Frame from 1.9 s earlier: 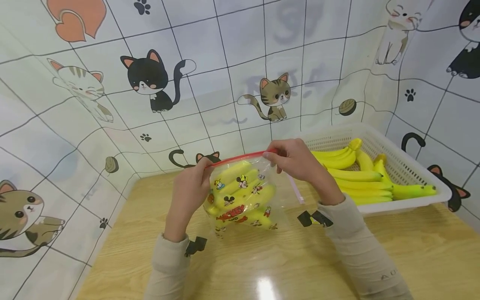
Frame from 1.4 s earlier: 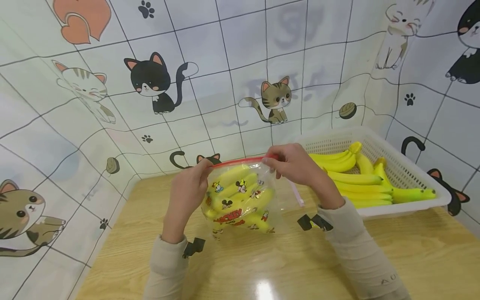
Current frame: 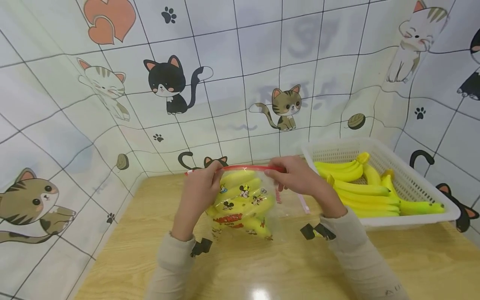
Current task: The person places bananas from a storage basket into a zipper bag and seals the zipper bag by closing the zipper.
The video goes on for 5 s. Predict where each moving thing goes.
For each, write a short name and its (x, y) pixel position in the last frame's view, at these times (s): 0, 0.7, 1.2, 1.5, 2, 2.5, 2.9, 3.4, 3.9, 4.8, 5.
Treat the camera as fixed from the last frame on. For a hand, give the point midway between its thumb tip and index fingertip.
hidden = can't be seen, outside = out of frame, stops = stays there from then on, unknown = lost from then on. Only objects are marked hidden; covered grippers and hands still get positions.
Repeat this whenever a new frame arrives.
cartoon-printed red-zipper bag of bananas: (240, 203) (239, 204) (240, 204) (240, 204) (239, 205) (239, 205) (240, 204) (239, 203) (237, 201) (238, 193) (237, 192)
left hand: (226, 171) (229, 172) (230, 172) (231, 174) (233, 174) (234, 174) (232, 171) (196, 154) (216, 188) (219, 192) (220, 190)
right hand: (271, 177) (271, 177) (271, 177) (270, 178) (269, 178) (266, 177) (268, 178) (268, 176) (267, 172) (264, 188) (262, 186)

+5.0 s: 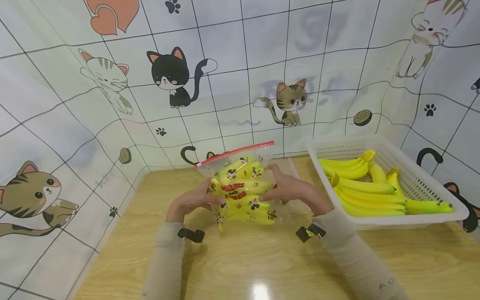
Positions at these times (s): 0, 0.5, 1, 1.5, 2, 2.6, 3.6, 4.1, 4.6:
cartoon-printed red-zipper bag of bananas: (240, 188) (223, 180) (206, 186) (189, 185) (192, 186) (187, 183) (182, 183) stops
left hand: (223, 186) (207, 174) (189, 177) (166, 181) (200, 170) (197, 174) (184, 168) (253, 176) (290, 196)
right hand: (265, 182) (244, 182) (225, 204) (232, 204) (243, 193) (261, 188) (268, 183) (273, 167) (287, 151)

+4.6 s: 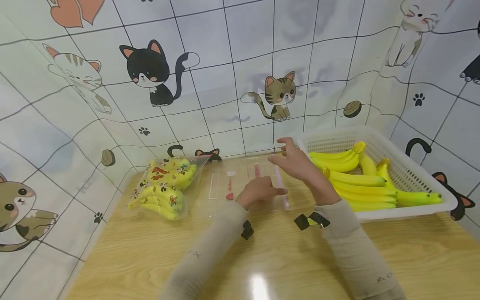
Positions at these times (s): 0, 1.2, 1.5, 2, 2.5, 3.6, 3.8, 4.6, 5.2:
clear pink-zipper bag: (245, 182) (238, 184) (237, 183) (236, 184) (233, 188) (227, 186) (225, 190) (212, 186) (212, 189)
left hand: (282, 193) (277, 190) (270, 186) (260, 186) (253, 191) (235, 190) (237, 190) (195, 177) (201, 163)
right hand: (276, 148) (276, 149) (276, 150) (263, 166) (249, 183) (254, 184) (250, 187) (256, 186) (251, 188)

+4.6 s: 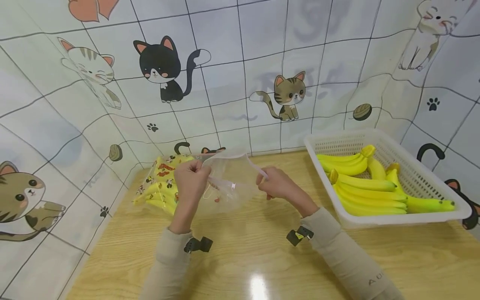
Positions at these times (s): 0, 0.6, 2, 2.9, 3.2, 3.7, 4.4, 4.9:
clear pink-zipper bag: (228, 183) (227, 187) (231, 192) stops
left hand: (203, 175) (209, 162) (234, 170) (233, 169) (232, 169) (234, 169) stops
right hand: (263, 186) (258, 188) stops

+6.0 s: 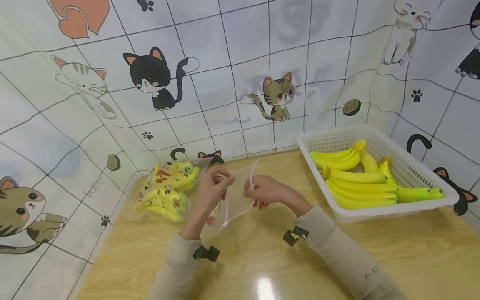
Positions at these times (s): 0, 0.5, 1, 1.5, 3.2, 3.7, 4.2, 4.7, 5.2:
clear pink-zipper bag: (229, 196) (233, 199) (230, 197) (228, 196) (219, 194) stops
bunch of three yellow bananas: (337, 159) (337, 159) (337, 159) (337, 159) (337, 159) (336, 158) (343, 146) (334, 120) (286, 112)
left hand: (236, 177) (240, 180) (230, 175) (225, 171) (220, 169) stops
right hand: (248, 194) (252, 192) (253, 187) (247, 178) unknown

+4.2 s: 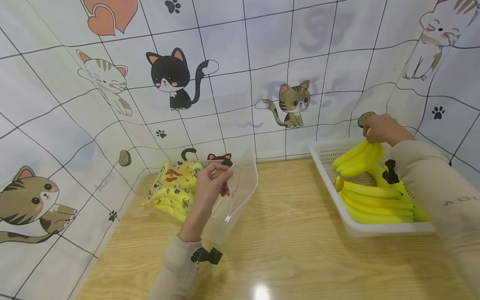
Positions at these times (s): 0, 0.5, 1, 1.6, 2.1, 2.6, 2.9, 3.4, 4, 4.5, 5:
bunch of three yellow bananas: (360, 157) (354, 130) (310, 120) (258, 139) (247, 160) (256, 157) (260, 162) (263, 168) (254, 189) (254, 193) (255, 195)
right hand: (372, 134) (362, 106) (325, 90) (282, 110) (279, 139) (286, 142) (287, 145) (288, 148) (264, 167) (260, 174) (260, 176)

